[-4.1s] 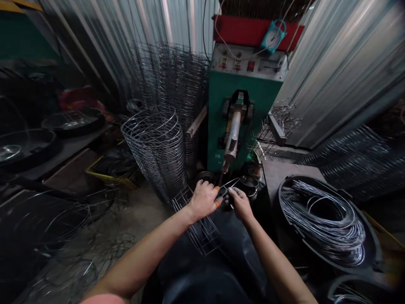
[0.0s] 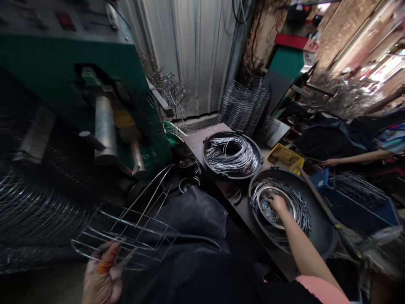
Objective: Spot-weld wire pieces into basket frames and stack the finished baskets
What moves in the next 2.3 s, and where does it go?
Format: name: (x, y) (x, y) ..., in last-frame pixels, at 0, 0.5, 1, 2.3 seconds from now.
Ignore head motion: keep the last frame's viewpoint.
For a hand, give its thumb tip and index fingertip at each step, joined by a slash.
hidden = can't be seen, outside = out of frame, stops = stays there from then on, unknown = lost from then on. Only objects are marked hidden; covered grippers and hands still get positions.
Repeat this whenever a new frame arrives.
wire basket frame: (121, 243) (127, 240) (119, 253) (123, 220)
right hand: (270, 200)/(270, 198) (196, 186)/(198, 188) (141, 192)/(150, 198) (135, 169)/(141, 173)

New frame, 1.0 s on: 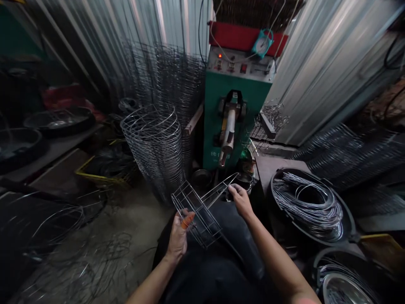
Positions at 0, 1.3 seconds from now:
wire basket frame: (197, 215) (205, 194)
left hand: (191, 214)/(187, 211) (200, 187)/(196, 190)
right hand: (229, 185)/(228, 193) (226, 166)/(226, 170)

